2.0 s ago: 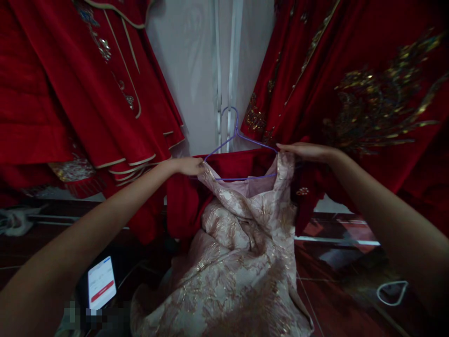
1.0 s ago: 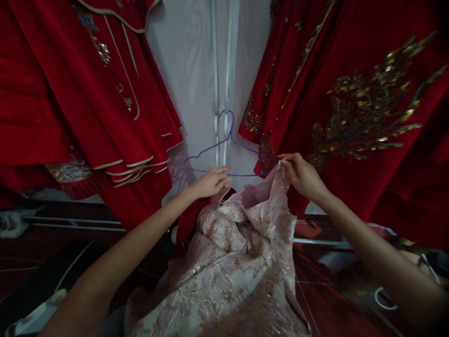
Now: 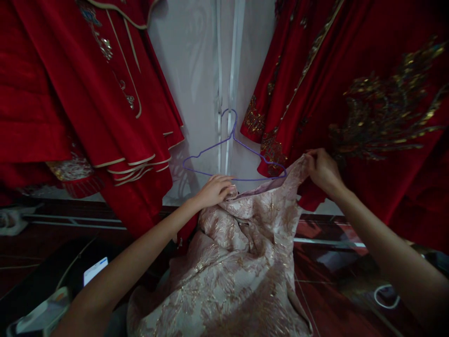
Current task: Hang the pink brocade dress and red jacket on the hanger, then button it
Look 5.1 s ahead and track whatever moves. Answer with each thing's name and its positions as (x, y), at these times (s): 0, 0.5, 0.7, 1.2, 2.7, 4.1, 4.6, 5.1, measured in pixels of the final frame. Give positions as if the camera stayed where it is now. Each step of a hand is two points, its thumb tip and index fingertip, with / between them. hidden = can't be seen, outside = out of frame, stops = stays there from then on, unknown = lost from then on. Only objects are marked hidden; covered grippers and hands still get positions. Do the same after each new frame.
red jacket with flower clasps: (187, 236) (187, 236) (187, 236) (187, 236) (187, 236) (190, 210) (202, 187) (205, 174)
left hand: (233, 189)/(235, 191) (239, 174)/(244, 175) (197, 168)/(200, 169) (189, 176)/(191, 179) (181, 182)/(185, 181) (202, 192)/(201, 191) (227, 137)/(227, 139) (227, 140)/(227, 147)
right hand: (309, 156)/(306, 155) (279, 146)/(277, 147) (280, 148)/(279, 148) (276, 149)/(279, 147) (277, 149)/(279, 147) (277, 148)/(282, 149) (280, 144)/(286, 153) (236, 164)/(229, 163)

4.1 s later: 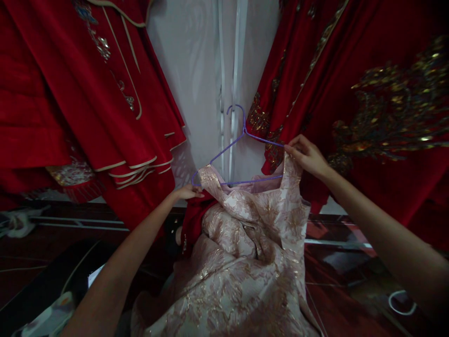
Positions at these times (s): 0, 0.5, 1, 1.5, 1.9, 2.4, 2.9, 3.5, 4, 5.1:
pink brocade dress: (246, 253) (252, 257) (247, 256) (247, 256) (247, 258) (248, 260) (248, 262) (245, 268) stops
red jacket with flower clasps: (194, 215) (208, 199) (211, 182) (231, 171) (239, 168) (244, 170) (251, 171) (252, 171) (248, 184) (247, 186)
purple wire hanger: (246, 155) (246, 155) (240, 158) (239, 158) (242, 157) (243, 156) (241, 157) (241, 136) stops
left hand: (206, 195)/(205, 193) (232, 138)/(232, 139) (231, 141)/(232, 147) (226, 153)/(227, 154) (223, 154)/(221, 155) (220, 158)/(221, 157) (218, 159)/(217, 154) (195, 158)/(195, 154) (246, 171)/(243, 171) (246, 188)/(246, 186)
right hand: (286, 148)/(290, 149) (289, 144)/(296, 153) (242, 165)/(233, 165) (249, 155)/(252, 149) (292, 146)/(292, 144) (300, 153)/(298, 150) unknown

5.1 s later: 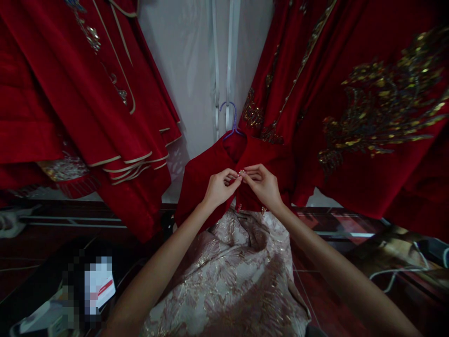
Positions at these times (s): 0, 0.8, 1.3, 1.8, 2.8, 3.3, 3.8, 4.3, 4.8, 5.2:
left hand: (240, 180)/(240, 179) (240, 180)/(240, 180) (241, 178)/(244, 177) (237, 182)/(242, 181) (230, 196)/(226, 194) (224, 196)/(222, 197) (217, 195)/(210, 191) (218, 195)/(215, 190) (217, 196)/(217, 192) (208, 197)/(211, 195)
right hand: (244, 175)/(245, 171) (244, 178)/(245, 172) (245, 177)/(244, 168) (254, 203)/(253, 191) (241, 202)/(237, 197) (227, 198)/(231, 191) (231, 199)/(229, 193) (223, 192)/(220, 184) (222, 191)/(219, 187) (238, 198)/(234, 196)

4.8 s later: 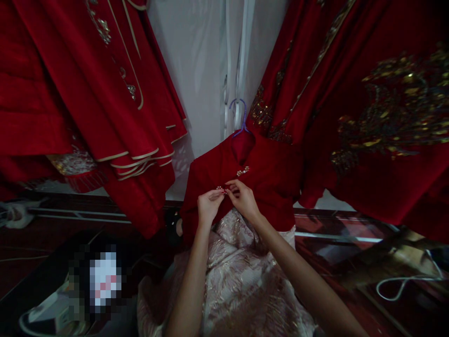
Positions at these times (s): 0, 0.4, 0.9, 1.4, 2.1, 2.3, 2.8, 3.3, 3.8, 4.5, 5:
left hand: (224, 195)/(224, 191) (214, 196)/(217, 194) (220, 219)/(220, 209) (216, 199)/(213, 193) (229, 215)/(234, 208) (232, 215)/(233, 209) (230, 215)/(231, 212) (235, 217)/(233, 216) (235, 218)/(232, 217) (232, 215)/(232, 214) (237, 220)/(231, 213)
right hand: (229, 191)/(226, 186) (245, 198)/(241, 196) (249, 215)/(251, 212) (252, 210)/(257, 210) (252, 214)/(253, 211) (254, 216)/(254, 214) (248, 222)/(250, 216) (242, 215)/(239, 210) (241, 216)/(237, 212) (238, 212)/(238, 207) (253, 210)/(252, 207)

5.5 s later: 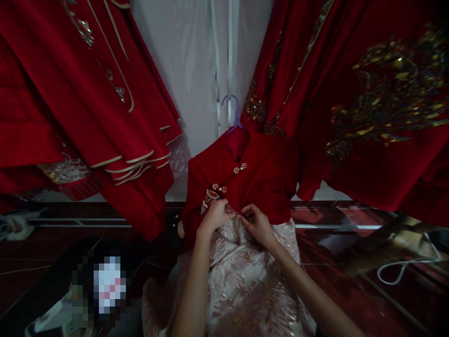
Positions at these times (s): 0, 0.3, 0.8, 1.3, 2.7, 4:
pink brocade dress: (243, 253) (243, 253) (243, 253) (243, 253) (248, 241) (247, 242)
red jacket with flower clasps: (240, 177) (241, 177) (241, 177) (242, 177) (245, 149) (196, 207)
purple wire hanger: (237, 124) (237, 124) (237, 124) (237, 124) (239, 144) (234, 147)
left hand: (235, 214)/(234, 212) (231, 199)/(226, 194) (220, 191)/(222, 189) (224, 185)/(231, 187) unknown
right hand: (240, 215)/(242, 213) (249, 217)/(253, 215) (248, 220)/(251, 217) (255, 225)/(258, 221) (277, 134)/(286, 138) (301, 162)/(302, 167)

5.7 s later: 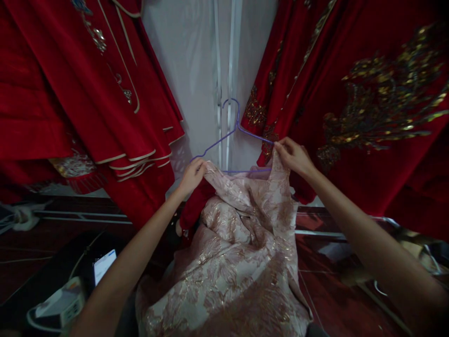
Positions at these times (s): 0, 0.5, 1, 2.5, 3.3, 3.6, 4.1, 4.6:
red jacket with flower clasps: (195, 204) (195, 204) (195, 204) (193, 200) (194, 175) (192, 177) (198, 180) (221, 164)
left hand: (206, 165)/(208, 170) (183, 175)/(186, 176) (202, 157)/(206, 159) (205, 172)/(205, 176) (218, 137)/(218, 139) (214, 140)/(214, 146) (216, 139)/(217, 145) (212, 139)/(213, 145)
right hand: (277, 144)/(277, 149) (279, 142)/(278, 146) (279, 143)/(280, 147) (277, 140)/(280, 148) (249, 152)/(256, 155) (235, 162)/(233, 165) (232, 164)/(234, 167) (251, 151)/(249, 149)

